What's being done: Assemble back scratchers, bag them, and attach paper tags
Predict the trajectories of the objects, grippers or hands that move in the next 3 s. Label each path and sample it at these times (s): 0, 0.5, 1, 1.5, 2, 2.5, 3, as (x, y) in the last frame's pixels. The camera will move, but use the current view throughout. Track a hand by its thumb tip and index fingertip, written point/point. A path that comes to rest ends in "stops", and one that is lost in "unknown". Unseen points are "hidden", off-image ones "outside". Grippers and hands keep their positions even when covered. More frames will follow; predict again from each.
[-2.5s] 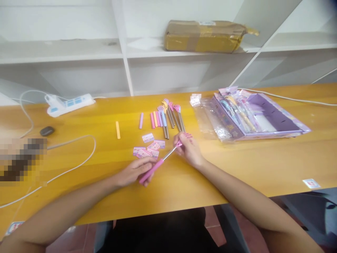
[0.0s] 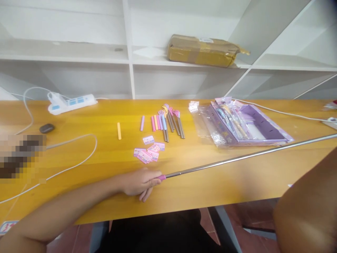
pink telescopic back scratcher: (247, 156) (250, 158) (231, 143) (179, 156) (167, 164) (161, 166) (161, 167)
left hand: (164, 182)/(155, 189) (163, 182)/(154, 191) (162, 178)/(154, 188) (158, 173)/(151, 185) (157, 174)/(150, 186) (159, 171)/(151, 183) (160, 172)/(150, 186)

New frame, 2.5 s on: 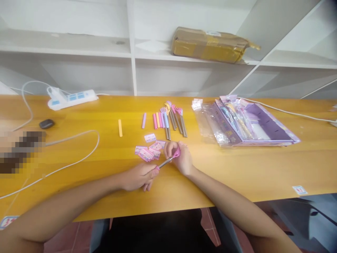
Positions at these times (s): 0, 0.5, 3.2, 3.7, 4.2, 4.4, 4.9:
pink telescopic back scratcher: (163, 164) (163, 165) (249, 172) (250, 163) (229, 139) (206, 143) (172, 153)
left hand: (161, 169)/(152, 182) (162, 171)/(152, 185) (162, 188)/(154, 194) (163, 185)/(153, 193) (161, 177)/(155, 188) (159, 172)/(154, 183) (156, 166)/(152, 178)

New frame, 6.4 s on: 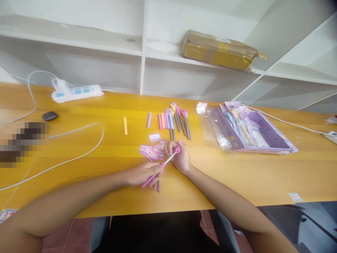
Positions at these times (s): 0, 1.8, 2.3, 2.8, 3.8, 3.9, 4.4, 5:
pink telescopic back scratcher: (164, 164) (261, 142) (273, 154) (244, 137) (165, 158) (164, 159) (162, 152) (166, 151)
left hand: (166, 165)/(157, 178) (167, 170)/(147, 178) (169, 171)/(153, 182) (167, 168)/(154, 180) (165, 160)/(153, 172) (165, 160)/(153, 172) (160, 153)/(152, 166) (165, 155)/(160, 166)

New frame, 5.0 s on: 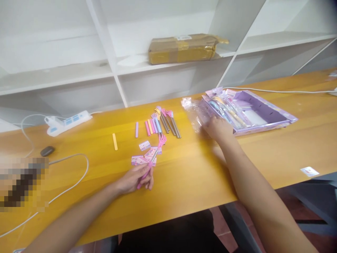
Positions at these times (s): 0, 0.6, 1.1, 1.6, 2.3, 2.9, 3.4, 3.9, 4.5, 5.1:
pink telescopic back scratcher: (153, 160) (149, 155) (149, 155) (154, 157) (161, 165) (167, 153) (165, 155) (165, 156) (162, 158) (155, 156)
clear plastic bag: hidden (192, 115) (108, 186) (115, 173) (97, 167) (110, 167) (111, 167) (111, 166) (113, 165) (110, 163)
left hand: (151, 164)/(150, 176) (149, 168)/(151, 158) (152, 172)/(155, 167) (155, 177)/(156, 180) (133, 156)/(135, 159) (138, 157)/(134, 157) (138, 158)/(134, 157) (139, 159)/(137, 155) (142, 159)/(142, 155) (139, 158)/(139, 156)
right hand: (204, 125)/(212, 121) (196, 120)/(194, 120) (155, 175)/(150, 173) (152, 159)/(150, 161) (160, 167)/(162, 167) (165, 153)/(169, 158) (164, 155)/(171, 160) (163, 156)/(170, 161) (160, 159)/(159, 159) (159, 158)/(156, 146)

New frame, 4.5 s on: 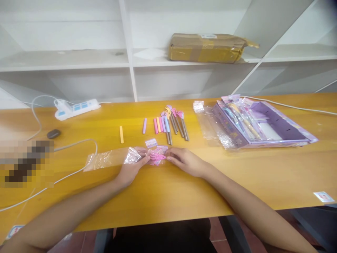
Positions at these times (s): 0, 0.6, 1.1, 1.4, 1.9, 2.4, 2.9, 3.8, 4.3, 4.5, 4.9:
pink telescopic back scratcher: (170, 157) (162, 155) (162, 154) (161, 154) (158, 153) (153, 154) (145, 160) (142, 154) (144, 152) stops
clear plastic bag: (118, 157) (117, 155) (117, 156) (117, 156) (115, 155) (118, 154) (120, 154) (137, 147) (140, 145) stops
left hand: (149, 156)/(148, 152) (146, 154)/(145, 152) (146, 153)/(146, 151) (145, 153)/(145, 151) (143, 151)/(144, 151) unknown
right hand: (167, 158)/(165, 159) (167, 157)/(163, 144) (169, 153)/(166, 145) (169, 154)/(166, 146) (169, 153)/(168, 152) (168, 156)/(164, 146) (162, 167)/(158, 148) (160, 177)/(164, 164) (163, 184)/(159, 173) (165, 175)/(162, 174) (160, 173)/(160, 173)

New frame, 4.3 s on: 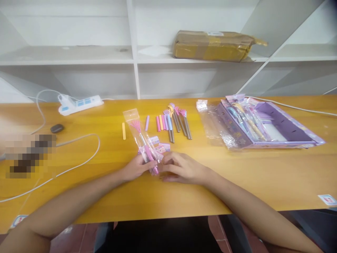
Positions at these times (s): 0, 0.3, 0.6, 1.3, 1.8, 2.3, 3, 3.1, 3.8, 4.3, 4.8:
pink telescopic back scratcher: (146, 148) (144, 145) (144, 146) (142, 150) (142, 149) (146, 145) (150, 144) (150, 145) (153, 146) (155, 148) (156, 152)
clear plastic bag: (142, 141) (140, 140) (140, 140) (134, 143) (135, 143) (141, 139) (147, 138) (147, 139) (151, 140) (153, 142) (155, 145)
left hand: (158, 161)/(162, 157) (158, 160)/(160, 162) (159, 166)/(159, 169) (160, 170)/(162, 169) (159, 172)/(160, 168) (161, 168)/(159, 161) (160, 170)/(157, 163) (161, 172)/(158, 164) (161, 171)/(159, 167) (160, 173)/(159, 169) (161, 181)/(161, 178)
right hand: (164, 180)/(160, 169) (167, 171)/(163, 170) (161, 169)/(161, 169) (165, 164)/(167, 165) (165, 163)/(172, 168) (165, 163)/(173, 169) (161, 165)/(165, 164) (162, 166)/(166, 165) (163, 169)/(164, 176) (164, 172)/(164, 179) (164, 174)/(163, 174)

